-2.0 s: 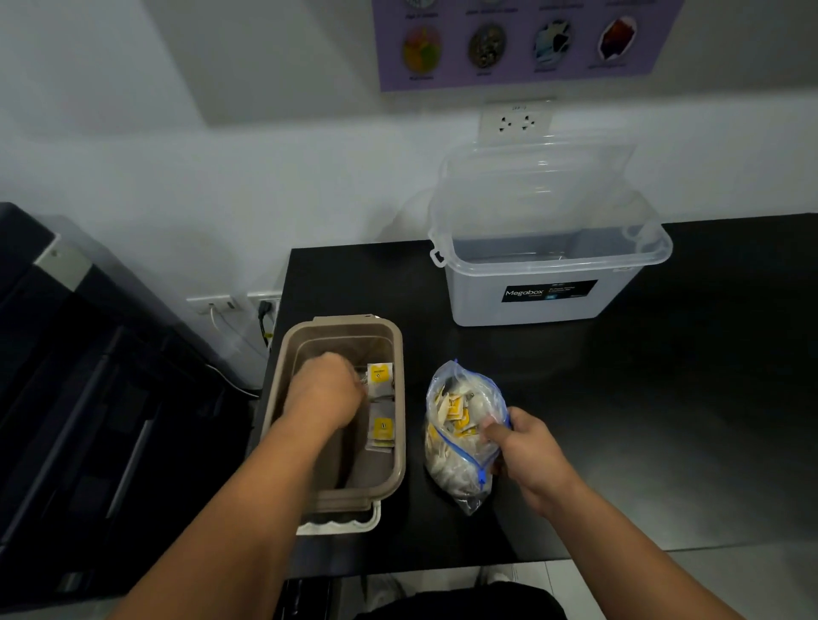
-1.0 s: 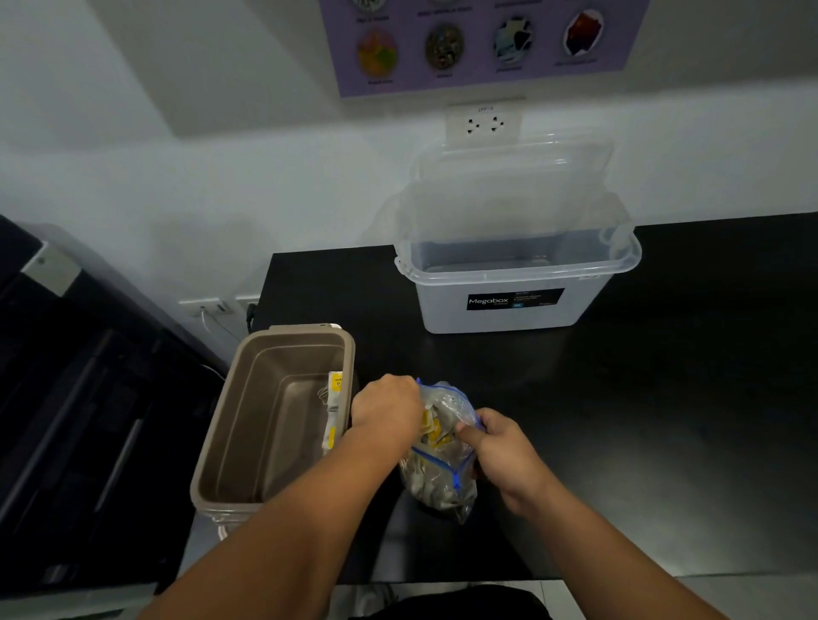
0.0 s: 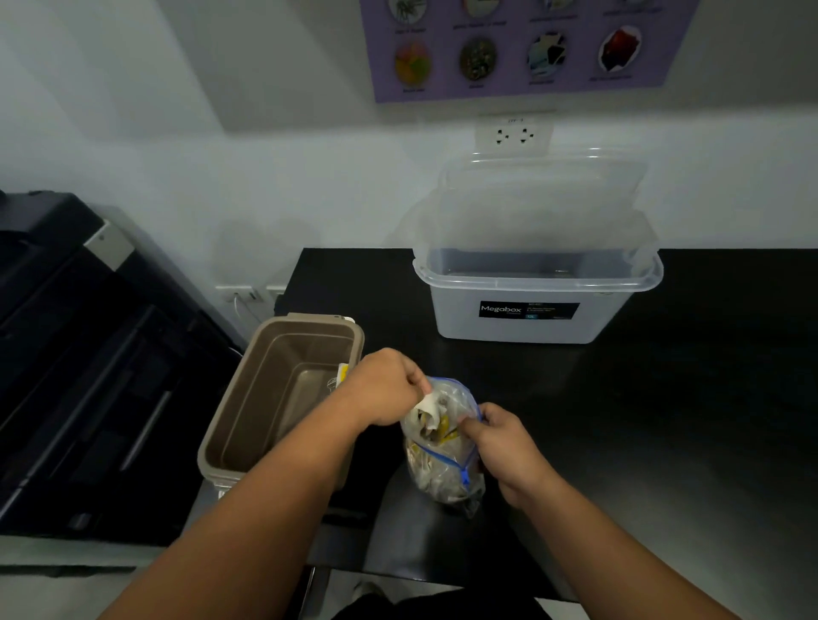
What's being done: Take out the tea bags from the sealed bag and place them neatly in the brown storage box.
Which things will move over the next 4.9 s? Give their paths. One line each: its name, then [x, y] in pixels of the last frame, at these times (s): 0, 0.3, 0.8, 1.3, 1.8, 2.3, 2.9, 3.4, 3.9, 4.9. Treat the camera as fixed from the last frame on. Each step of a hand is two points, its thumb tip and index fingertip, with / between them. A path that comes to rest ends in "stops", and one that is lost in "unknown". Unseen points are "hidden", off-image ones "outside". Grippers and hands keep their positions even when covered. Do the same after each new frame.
clear zip bag of tea bags: [445, 445] [432, 434] [418, 433] [412, 437] [408, 440] [413, 449] [437, 451] [439, 443] stops
tea bag with yellow tag: [428, 410] [386, 372] [307, 378] [334, 405] stops
left hand: [420, 391]/[435, 395] [381, 365]/[381, 357] [307, 378]/[311, 373] [337, 413]/[336, 404] [337, 418]/[327, 396] [399, 378]/[403, 377] [434, 423]/[432, 429] [423, 407]/[440, 408] [434, 421]/[438, 415] [420, 401]/[423, 401]
right hand: [458, 415]/[453, 418] [450, 412]/[444, 410] [439, 418]/[433, 417] [433, 427]/[426, 424] [429, 428]/[422, 426] [438, 429]/[430, 426] [456, 421]/[448, 424] [456, 409]/[447, 411] stops

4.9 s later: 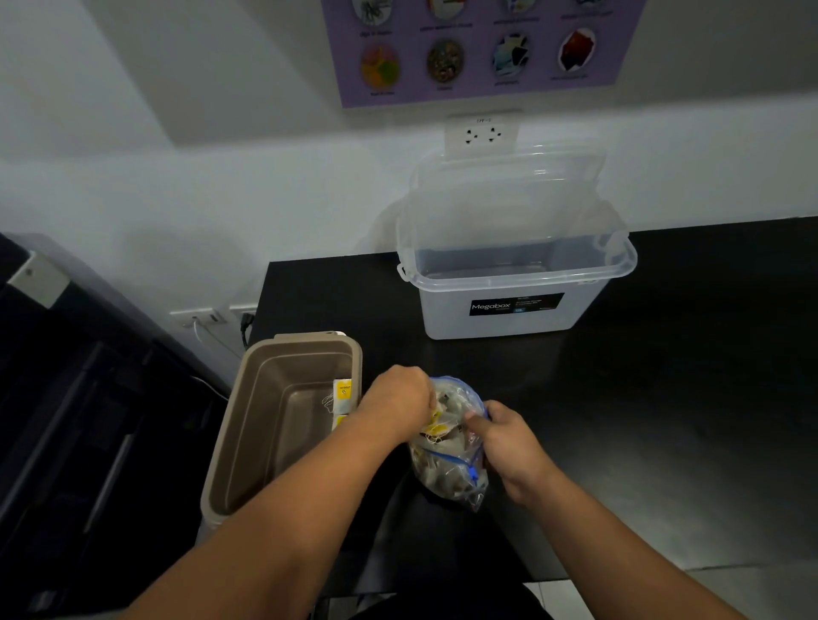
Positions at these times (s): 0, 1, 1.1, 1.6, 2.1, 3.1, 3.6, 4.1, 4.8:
clear zip bag of tea bags: [449, 444] [454, 449] [454, 449] [449, 442] [443, 438] [423, 440] [418, 439] [415, 443] [437, 454]
tea bag with yellow tag: hidden hidden hidden [440, 388] [392, 349] [331, 476] [338, 483] stops
left hand: [427, 408]/[428, 407] [450, 425]/[446, 422] [449, 426]/[441, 423] [428, 376]/[440, 384] [398, 352]/[404, 327] [315, 480]/[314, 481] [318, 486]/[320, 486] [356, 381]/[357, 385] [422, 437]/[406, 415]
right hand: [466, 412]/[457, 413] [470, 415]/[459, 415] [470, 415]/[460, 415] [468, 412]/[457, 411] [464, 412]/[453, 413] [442, 423]/[434, 422] [438, 424]/[429, 423] [436, 421]/[428, 424] [451, 426]/[444, 429]

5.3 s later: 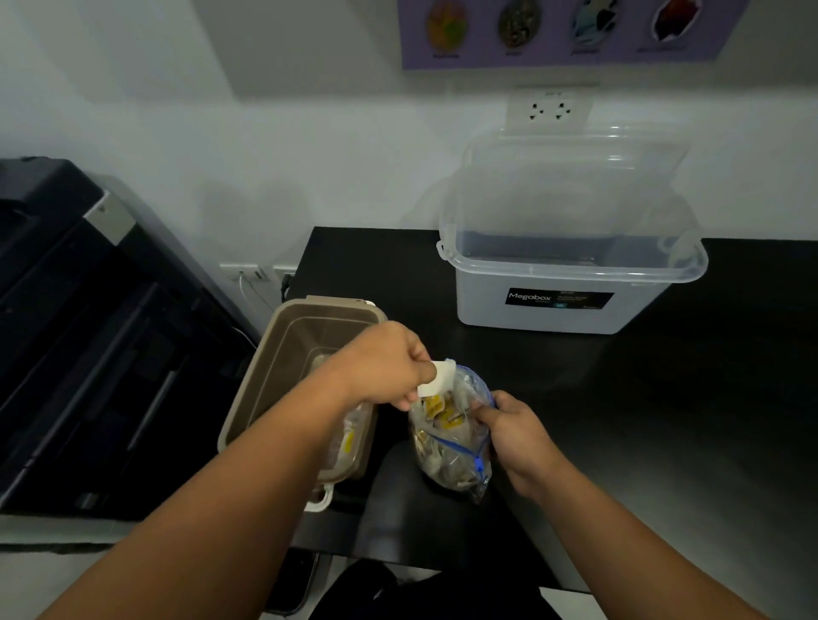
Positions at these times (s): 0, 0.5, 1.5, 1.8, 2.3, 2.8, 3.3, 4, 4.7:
clear zip bag of tea bags: [451, 431] [441, 416] [441, 429] [439, 429] [438, 429] [437, 428] [435, 428] [436, 428] [445, 440]
tea bag with yellow tag: [437, 377] [325, 405] [343, 444] [343, 449] [344, 451] [347, 456] [346, 457] [331, 454] [331, 454]
left hand: [427, 370]/[430, 372] [327, 400]/[324, 399] [329, 450]/[338, 437] [326, 444]/[321, 447] [325, 438]/[321, 442] [336, 448]/[324, 451] [328, 434]/[326, 440] [356, 341]/[357, 347] [457, 434]/[444, 409]
right hand: [471, 403]/[462, 404] [462, 401]/[456, 396] [464, 422]/[456, 416] [461, 423]/[453, 417] [460, 419]/[452, 415] [459, 417]/[450, 420] [457, 417]/[450, 422] [456, 417]/[453, 417] [467, 417]/[457, 421]

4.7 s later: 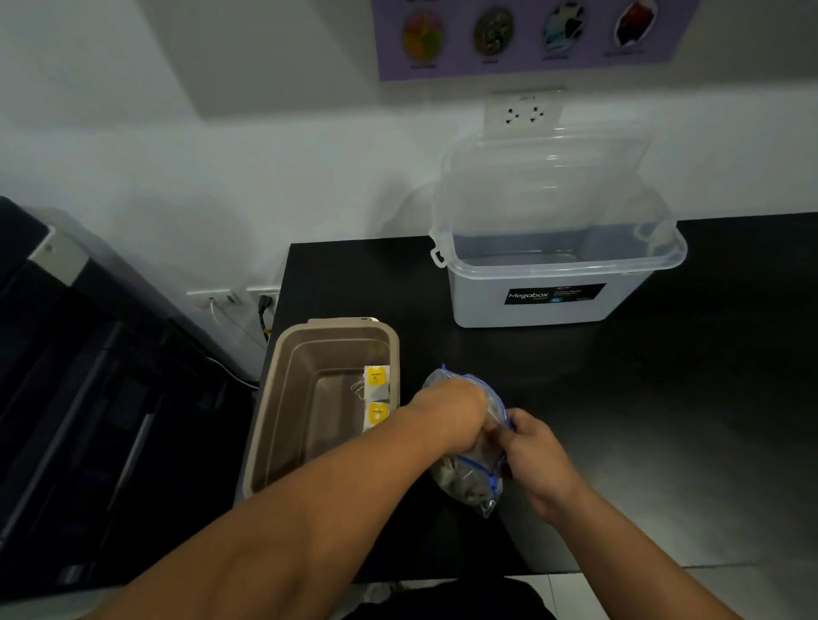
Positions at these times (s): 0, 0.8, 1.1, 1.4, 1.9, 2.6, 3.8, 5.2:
clear zip bag of tea bags: [470, 447] [455, 432] [453, 431] [453, 432] [451, 432] [451, 435] [473, 440] [450, 426]
tea bag with yellow tag: hidden [349, 416] [361, 469] [371, 473] [376, 469] [377, 466] hidden [368, 471]
left hand: [484, 440]/[463, 416] [352, 407]/[350, 404] [353, 450]/[364, 449] [348, 465]/[349, 457] [353, 466]/[359, 463] [351, 476]/[349, 473] [458, 405]/[447, 384] [346, 429]/[368, 412]
right hand: [489, 421]/[479, 426] [476, 421]/[468, 417] [472, 420]/[464, 415] [473, 419]/[465, 415] [471, 420]/[463, 417] [472, 423]/[464, 419] [489, 416]/[479, 417] [471, 414]/[459, 413]

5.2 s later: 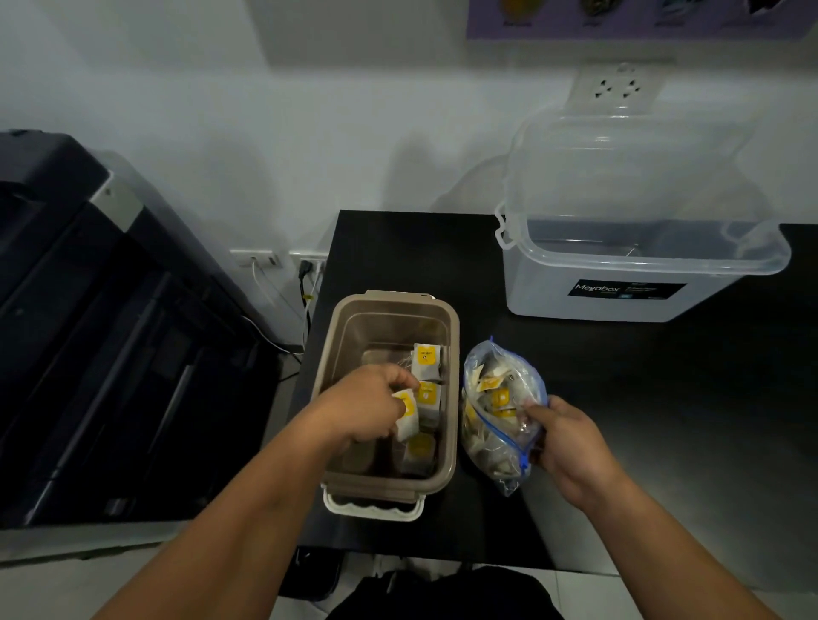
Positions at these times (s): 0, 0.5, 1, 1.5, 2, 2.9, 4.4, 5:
clear zip bag of tea bags: [501, 414] [502, 416] [501, 416] [502, 416] [504, 419] [543, 447] [508, 418] [504, 419]
tea bag with yellow tag: [405, 413] [404, 457] [412, 461] [416, 460] [418, 459] [417, 450] stops
left hand: [400, 405]/[423, 391] [409, 447]/[415, 440] [404, 448]/[401, 440] [395, 444]/[396, 448] [394, 449]/[388, 453] [556, 446]/[518, 404] [417, 389]/[418, 385] [404, 451]/[400, 444]
right hand: [525, 405]/[512, 402] [528, 409]/[514, 404] [527, 408]/[514, 405] [524, 410]/[513, 405] [522, 414]/[518, 409] [559, 428]/[548, 426] [533, 406]/[523, 402] [527, 407]/[517, 403]

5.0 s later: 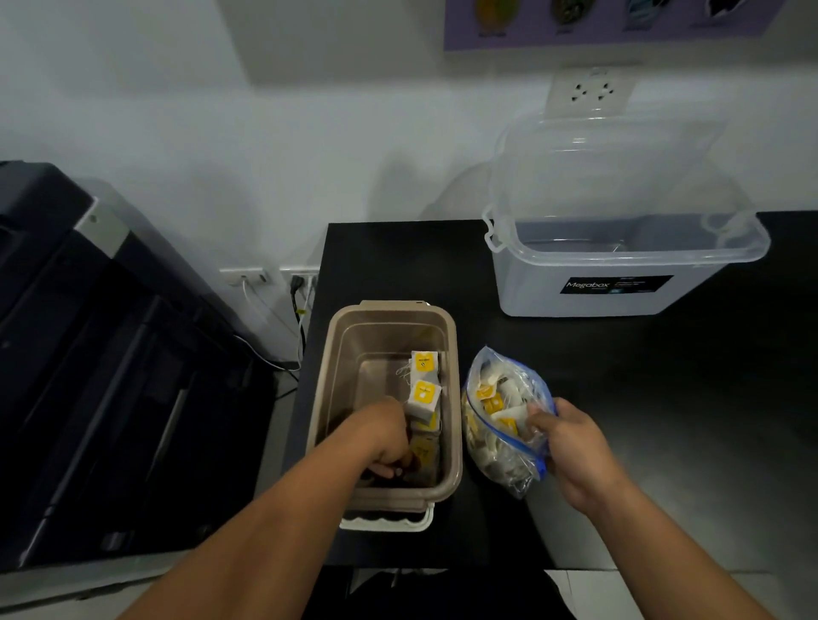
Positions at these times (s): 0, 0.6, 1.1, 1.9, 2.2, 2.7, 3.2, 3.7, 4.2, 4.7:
clear zip bag of tea bags: [506, 421] [504, 421] [506, 421] [507, 421] [509, 424] [511, 426] [510, 426] [515, 431] [539, 439] [548, 441]
left hand: [409, 460]/[404, 453] [400, 456]/[394, 456] [407, 425]/[388, 433] [411, 412]/[387, 420] [391, 454]/[389, 460] [413, 450]/[404, 455] [420, 462]/[405, 461] [515, 374]/[514, 376] [527, 437]/[500, 413] [552, 391]/[553, 384]
right hand: [528, 407]/[518, 404] [526, 407]/[516, 404] [528, 409]/[517, 406] [531, 409]/[519, 404] [532, 410]/[521, 407] [535, 415]/[523, 410] [534, 414]/[522, 409] [537, 415]/[526, 414] [558, 417]/[546, 418] [566, 414]/[554, 409]

